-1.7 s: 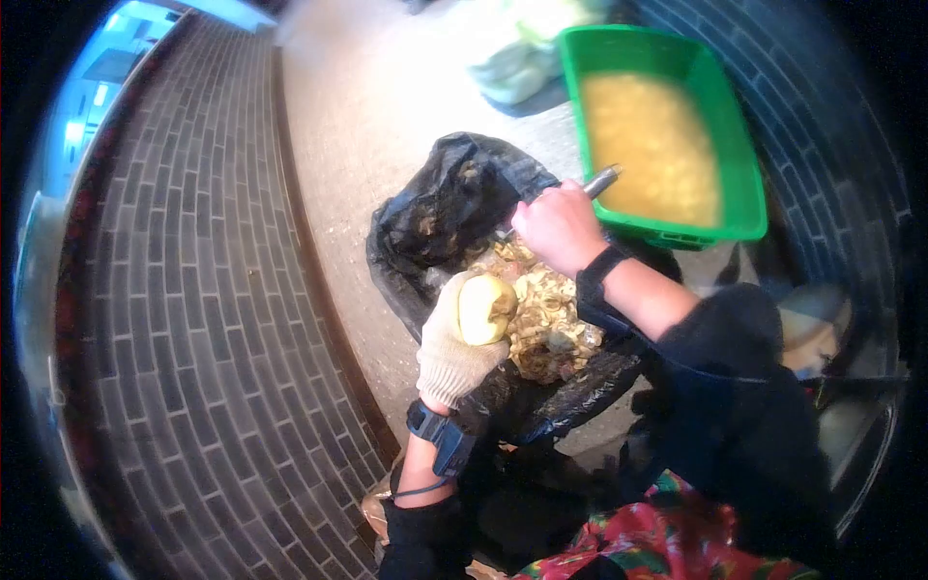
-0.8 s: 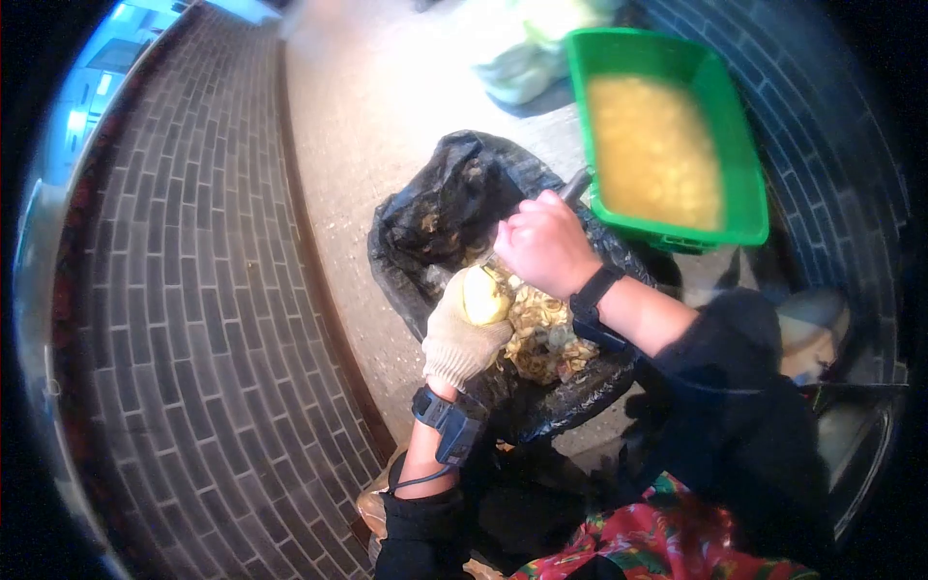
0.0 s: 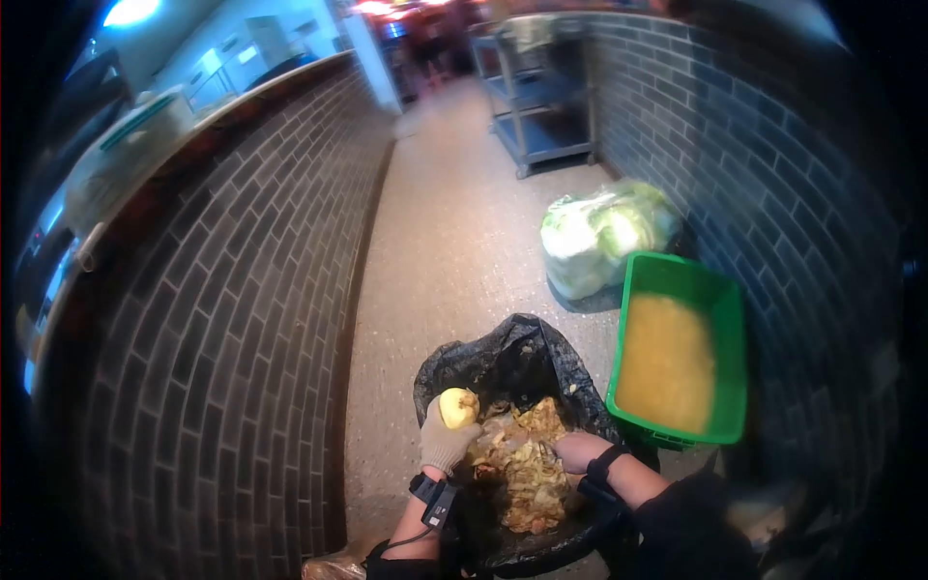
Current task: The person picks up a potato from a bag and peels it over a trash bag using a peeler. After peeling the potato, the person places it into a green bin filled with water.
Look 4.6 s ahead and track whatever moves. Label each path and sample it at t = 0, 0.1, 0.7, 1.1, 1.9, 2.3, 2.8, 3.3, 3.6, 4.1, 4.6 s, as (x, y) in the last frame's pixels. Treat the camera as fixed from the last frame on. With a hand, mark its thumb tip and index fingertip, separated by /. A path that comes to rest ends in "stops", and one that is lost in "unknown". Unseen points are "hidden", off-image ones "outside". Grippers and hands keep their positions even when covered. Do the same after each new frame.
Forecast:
large yellow potato: (458, 409) (457, 407) (478, 402) (485, 402) (488, 402) (483, 401) (496, 417) (484, 416) (473, 417) (491, 412) (482, 411)
metal vegetable peeler: (552, 452) (556, 463) (604, 436) (605, 445) (602, 445) (610, 438) (528, 385) (507, 400) (504, 419) (525, 391) (515, 401)
left hand: (480, 427)/(452, 398) (479, 425)/(450, 398) (493, 421)/(470, 394) (494, 420)/(474, 395) (495, 422)/(474, 397) (501, 418)/(479, 391) (471, 387)/(490, 382) (459, 391)/(462, 382) (446, 387)/(451, 386) (465, 397)/(479, 383) (468, 393)/(471, 386)
right hand: (557, 462)/(554, 456) (568, 469)/(556, 464) (622, 442)/(601, 436) (624, 447)/(608, 442) (613, 451)/(604, 446) (629, 443)/(629, 436) (541, 405)/(537, 381) (519, 418)/(513, 399) (518, 432)/(509, 412) (541, 405)/(535, 389) (524, 422)/(522, 402)

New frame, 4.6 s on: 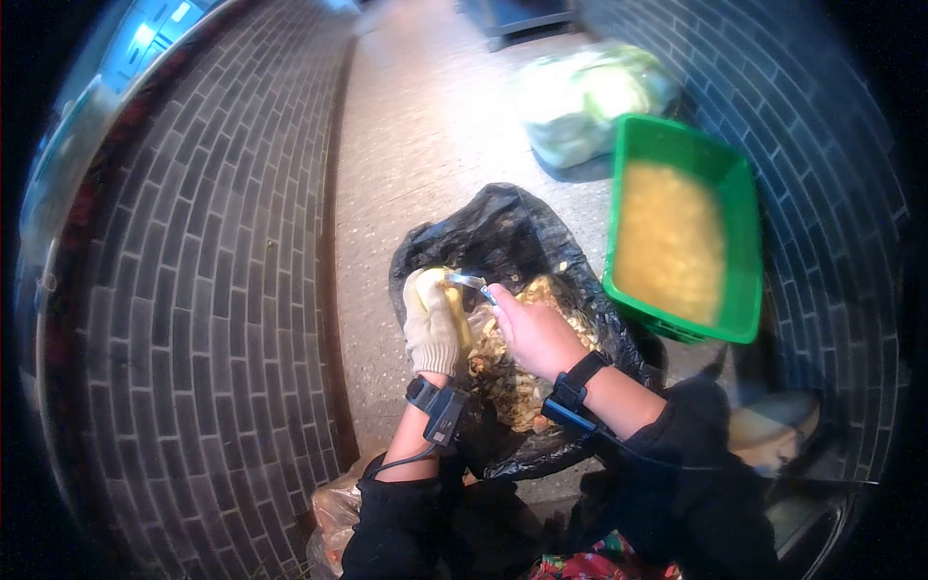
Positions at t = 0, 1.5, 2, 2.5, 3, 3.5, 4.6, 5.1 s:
large yellow potato: (448, 304) (431, 299) (423, 295) (448, 303) (444, 304) (448, 301) (470, 335) (475, 333)
metal vegetable peeler: (484, 290) (476, 308) (490, 286) (484, 295) (482, 310) (496, 285) (570, 277) (524, 306)
left hand: (426, 285)/(433, 276) (453, 314)/(419, 284) (448, 310)/(411, 277) (478, 315)/(435, 284) (475, 318)/(435, 290) (475, 317)/(442, 284) (487, 359)/(477, 316) (493, 358)/(481, 313)
right hand: (496, 315)/(494, 290) (494, 328)/(490, 313) (508, 308)/(505, 290) (493, 318)/(494, 295) (492, 335)/(492, 311) (513, 308)/(508, 291) (531, 293)/(545, 300) (500, 330)/(512, 330)

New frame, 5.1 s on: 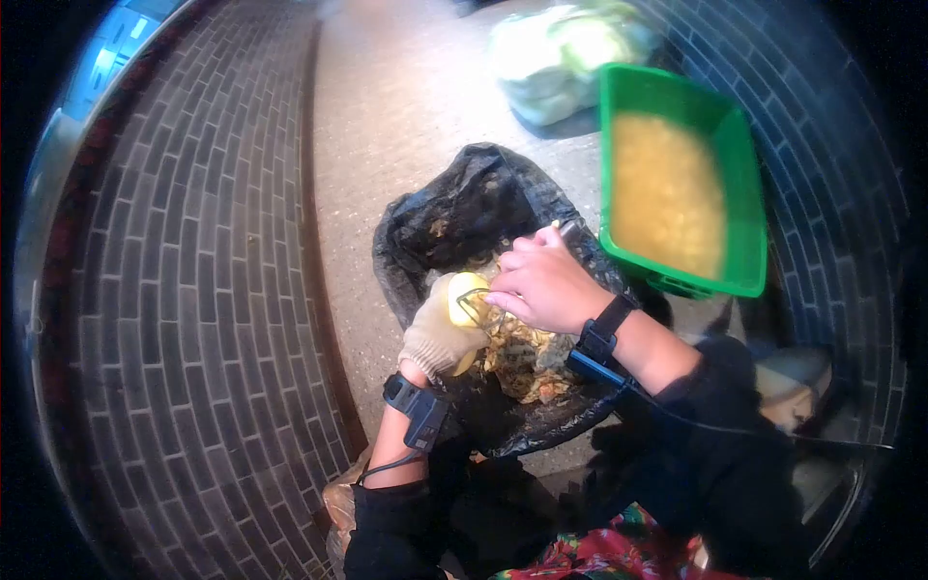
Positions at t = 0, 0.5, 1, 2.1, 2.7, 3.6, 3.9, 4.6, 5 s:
large yellow potato: (465, 306) (459, 309) (471, 319) (460, 316) (446, 311) (459, 323) (463, 324) (428, 291) (463, 294)
metal vegetable peeler: (516, 271) (529, 264) (515, 280) (528, 259) (530, 256) (513, 265) (536, 249) (511, 246) (510, 234)
left hand: (488, 332)/(471, 284) (481, 337)/(461, 289) (478, 353)/(476, 298) (482, 333)/(464, 285) (466, 328)/(453, 286) (454, 285)/(469, 277) (439, 282)/(472, 284) (388, 267)/(430, 254) (435, 278)/(467, 265)
right hand: (492, 301)/(506, 299) (502, 292)/(512, 289) (494, 300)/(504, 301) (498, 283)/(507, 288) (500, 277)/(512, 278) (484, 292)/(497, 292) (497, 283)/(511, 284) (515, 253)/(521, 259) (519, 239)/(523, 245)

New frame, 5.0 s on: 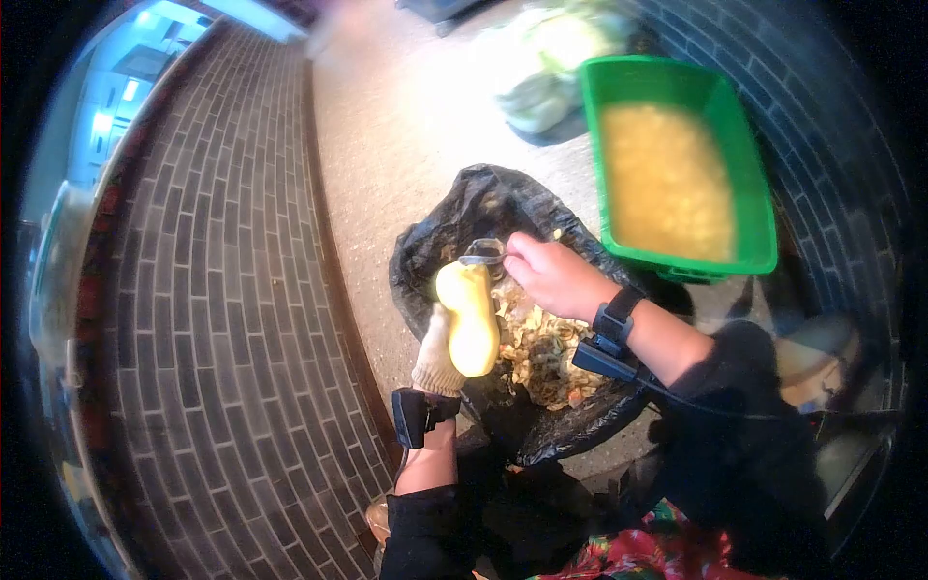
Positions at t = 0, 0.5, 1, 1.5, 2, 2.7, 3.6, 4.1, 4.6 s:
large yellow potato: (468, 316) (473, 307) (432, 303) (463, 312) (446, 309) (465, 310) (453, 300) (442, 306) (488, 280)
metal vegetable peeler: (500, 255) (506, 265) (486, 310) (501, 277) (504, 274) (513, 265) (495, 343) (529, 251) (540, 281)
left hand: (439, 305)/(469, 289) (468, 293)/(451, 264) (411, 288)/(413, 273) (452, 306)/(444, 275) (431, 298)/(421, 271) (462, 304)/(440, 267) (431, 284)/(430, 271) (411, 292)/(454, 280) (467, 264)/(490, 257)
right hand: (508, 260)/(515, 263) (515, 272)/(525, 286) (502, 321)/(518, 331) (507, 286)/(518, 301) (517, 288)/(529, 301) (527, 272)/(535, 292) (510, 349)/(527, 358) (540, 263)/(544, 249) (552, 290)/(559, 293)

